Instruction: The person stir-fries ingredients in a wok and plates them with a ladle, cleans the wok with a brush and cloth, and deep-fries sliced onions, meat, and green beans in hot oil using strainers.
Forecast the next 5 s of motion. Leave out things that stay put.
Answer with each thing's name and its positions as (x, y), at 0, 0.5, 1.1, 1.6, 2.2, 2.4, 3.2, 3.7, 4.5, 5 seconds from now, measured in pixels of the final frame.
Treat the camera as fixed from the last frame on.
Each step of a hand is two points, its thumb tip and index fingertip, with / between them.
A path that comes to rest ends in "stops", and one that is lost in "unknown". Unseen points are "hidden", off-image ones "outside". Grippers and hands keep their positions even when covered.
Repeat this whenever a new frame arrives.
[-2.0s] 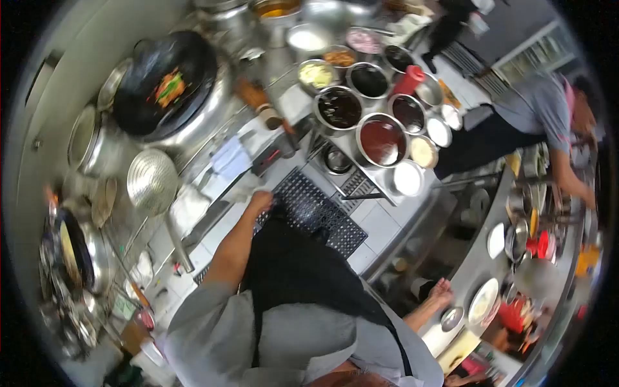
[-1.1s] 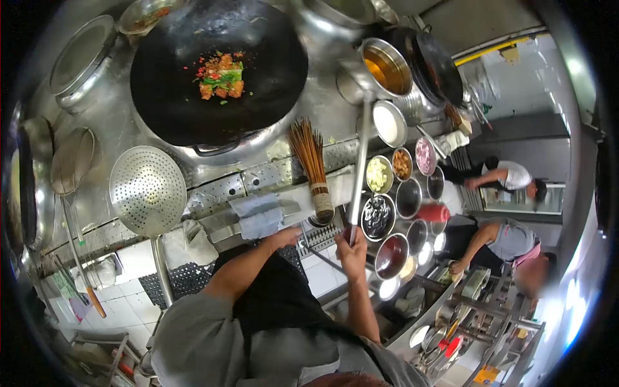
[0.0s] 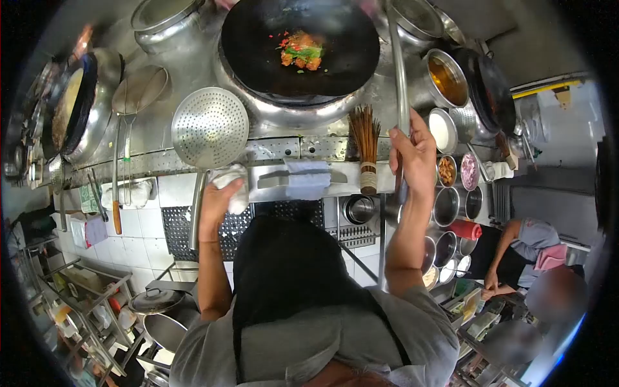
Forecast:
black wok with loop handles: (300, 45) (300, 45) (300, 41) (297, 52) (299, 55) (294, 68) (303, 61) (296, 75) (302, 60) (297, 74)
long steel ladle with dark grip: (399, 77) (351, 81) (359, 126) (346, 94) (344, 91) (348, 77) (357, 100) (352, 84) (355, 110) (356, 90)
white cloth: (230, 186) (241, 165) (289, 95) (289, 99) (289, 102) (283, 138) (285, 123) (280, 156) (278, 121) (274, 156)
left hand: (239, 182)/(232, 175) (227, 144)/(245, 142) (284, 75)/(288, 82) (281, 91)/(289, 93) (284, 93)/(288, 98) (279, 121)/(282, 128) (280, 111)/(283, 118) (278, 133)/(281, 141) (271, 108)/(272, 116) (272, 140)/(273, 147)
right hand: (395, 131)/(397, 109) (341, 141)/(348, 133) (377, 203)/(381, 175) (355, 146)/(356, 119) (355, 145)/(357, 121) (350, 126)/(355, 104) (374, 168)/(376, 142) (359, 148)/(364, 121) (375, 181)/(375, 151) (371, 159)/(375, 132)

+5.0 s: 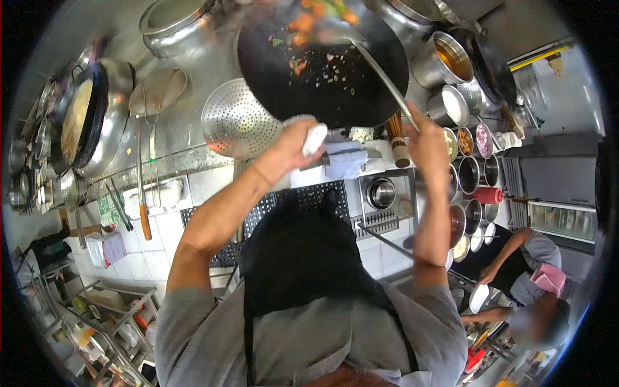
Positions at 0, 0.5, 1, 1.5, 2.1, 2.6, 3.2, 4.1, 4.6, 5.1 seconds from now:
black wok with loop handles: (323, 62) (326, 47) (326, 47) (357, 75) (400, 187) (396, 309) (388, 335) (392, 325) (392, 322) (377, 314)
long steel ladle with dark grip: (380, 73) (366, 63) (399, 69) (368, 124) (417, 275) (402, 386) (403, 382) outside (382, 354) (352, 339)
white cloth: (313, 138) (317, 111) (315, 107) (324, 147) (310, 244) (326, 319) (333, 329) (340, 317) (352, 312) (347, 300)
left hand: (316, 120)/(318, 126) (317, 96)/(321, 104) (317, 91)/(322, 98) (330, 134)/(330, 140) (320, 238)/(317, 241) (334, 320)/(330, 318) (338, 330)/(337, 330) (345, 318)/(343, 319) (357, 314)/(354, 314) (352, 302)/(349, 303)
right hand: (410, 127)/(411, 103) (395, 108)/(394, 89) (407, 97)/(409, 107) (393, 154)/(381, 152) (408, 317)/(403, 308) outside (393, 381)/(392, 379) outside (357, 363)/(364, 362) (330, 358)/(329, 353)

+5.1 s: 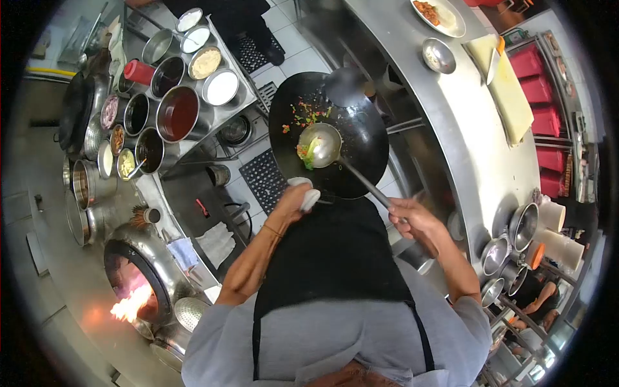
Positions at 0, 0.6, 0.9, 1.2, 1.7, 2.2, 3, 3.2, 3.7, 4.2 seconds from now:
black wok with loop handles: (329, 135) (322, 132) (325, 137) (325, 141) (329, 146) (314, 160) (239, 205) (183, 242) (136, 279) (134, 285)
long steel ladle with dark grip: (362, 178) (375, 149) (359, 150) (360, 157) (464, 58) (464, 38) (426, 48) (411, 53) (132, 218) (130, 260)
white cloth: (308, 196) (310, 200) (309, 193) (308, 189) (313, 201) (315, 221) (262, 301) (233, 311) (167, 292) (163, 297)
left hand: (311, 186)/(313, 191) (313, 189)/(315, 193) (311, 184)/(312, 187) (311, 179)/(312, 183) (314, 192)/(316, 194) (313, 211)/(314, 214) (259, 292)/(264, 291) (226, 303)/(230, 301) (160, 292)/(162, 289) (156, 296)/(156, 291)
right hand: (391, 212)/(385, 210) (385, 165)/(387, 168) (370, 171)/(373, 175) (388, 182)/(385, 185) (485, 101)/(485, 110) (469, 64)/(467, 57) (451, 58)/(450, 59) (415, 77)/(407, 55) (185, 235)/(178, 223) (144, 249)/(145, 249)

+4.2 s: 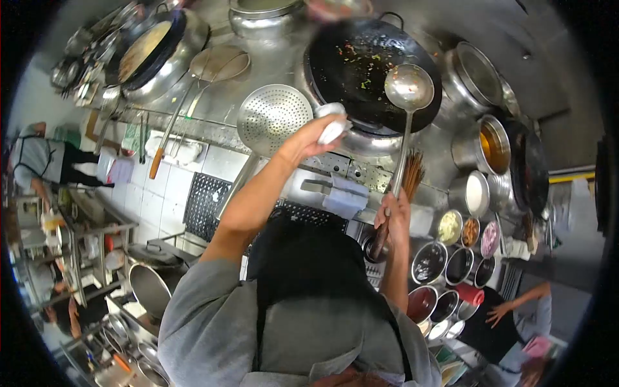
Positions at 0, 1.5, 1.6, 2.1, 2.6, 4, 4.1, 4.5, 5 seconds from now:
long steel ladle with dark grip: (403, 150) (379, 30) (395, 58) (356, 12) (275, 4) (452, 177) (439, 190) (432, 187) (432, 187)
white cloth: (332, 128) (299, 175) (299, 176) (288, 182) stops
bamboo wok brush: (412, 179) (412, 179) (412, 179) (412, 179) (412, 179) (412, 179) (412, 179) (406, 180) (409, 96)
perforated steel strainer: (275, 120) (275, 120) (275, 120) (275, 120) (275, 120) (275, 120) (275, 120) (275, 120) (259, 100)
left hand: (341, 118)/(344, 122) (303, 183)/(289, 166) (304, 185)/(289, 164) (271, 193)/(264, 179) (207, 184)/(204, 176) (376, 129)/(367, 130) (373, 130)/(367, 130) (288, 168)/(275, 154) (236, 163)/(232, 146)
right hand: (391, 195)/(389, 187) (398, 25)/(379, 32) (416, 59)/(402, 63) (362, 38)/(360, 34) outside/(271, 4) (421, 223)/(439, 212) (415, 228)/(430, 219) (400, 201)/(414, 197) (418, 127)/(425, 115)

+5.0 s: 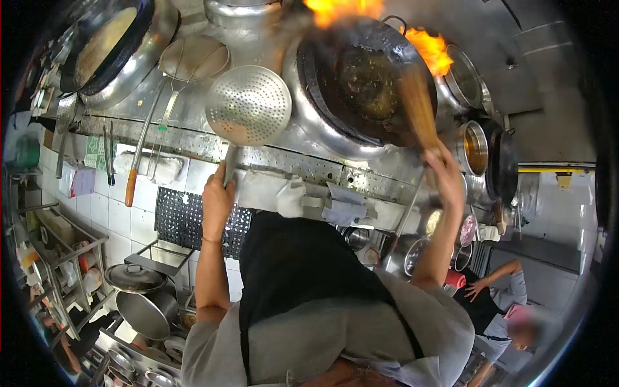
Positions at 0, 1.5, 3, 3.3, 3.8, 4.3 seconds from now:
black wok with loop handles: (375, 82) (375, 82) (354, 98) (323, 58) outside outside
white cloth: (291, 196) (283, 174) (282, 152) (249, 106) outside outside
bamboo wok brush: (422, 118) (399, 54) (405, 188) stops
perforated steel strainer: (249, 105) (231, 89) stops
left hand: (230, 182)/(223, 162) (286, 166)/(300, 159) (309, 143)/(306, 149) (276, 93)/(282, 102) outside outside
right hand: (431, 152)/(433, 137) (390, 70)/(405, 64) (391, 211)/(405, 204) (395, 210)/(408, 205) (392, 210)/(408, 204) (390, 209)/(407, 204)

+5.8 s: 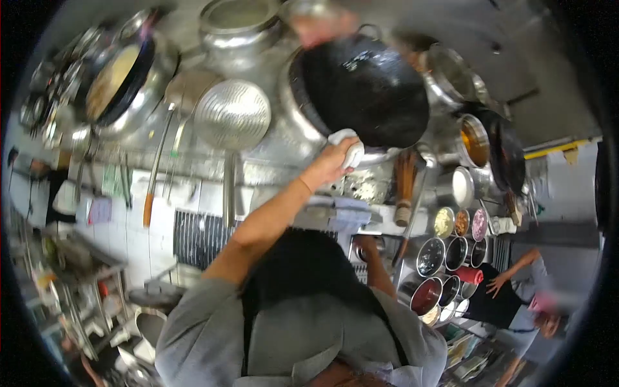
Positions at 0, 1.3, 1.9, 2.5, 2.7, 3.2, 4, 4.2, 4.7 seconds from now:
black wok with loop handles: (366, 92) (359, 82) stops
white cloth: (350, 151) (311, 193) hidden hidden hidden hidden hidden hidden hidden
mesh skimmer with green band: (192, 90) (192, 90) (192, 90) (192, 90) (192, 84) (138, 28) (131, 57) (125, 67) (110, 83)
perforated steel strainer: hidden (80, 141) (80, 141) (80, 141) (80, 141) (80, 141) (80, 141) (80, 141) (64, 148)
left hand: (355, 140)/(359, 147) (241, 312)/(239, 312) (185, 264)/(184, 262) (167, 208)/(169, 206) (182, 204)/(179, 202) (202, 210)/(201, 209) (91, 213)/(97, 210) (81, 190)/(90, 189) (69, 184)/(71, 183)
right hand: (352, 233)/(350, 234) (276, 240)/(280, 238) (169, 172)/(178, 152) (182, 168)/(190, 141) (190, 163)/(196, 141) (115, 166)/(124, 153) (113, 105)/(114, 102) (109, 114)/(109, 111) (100, 131)/(100, 129)

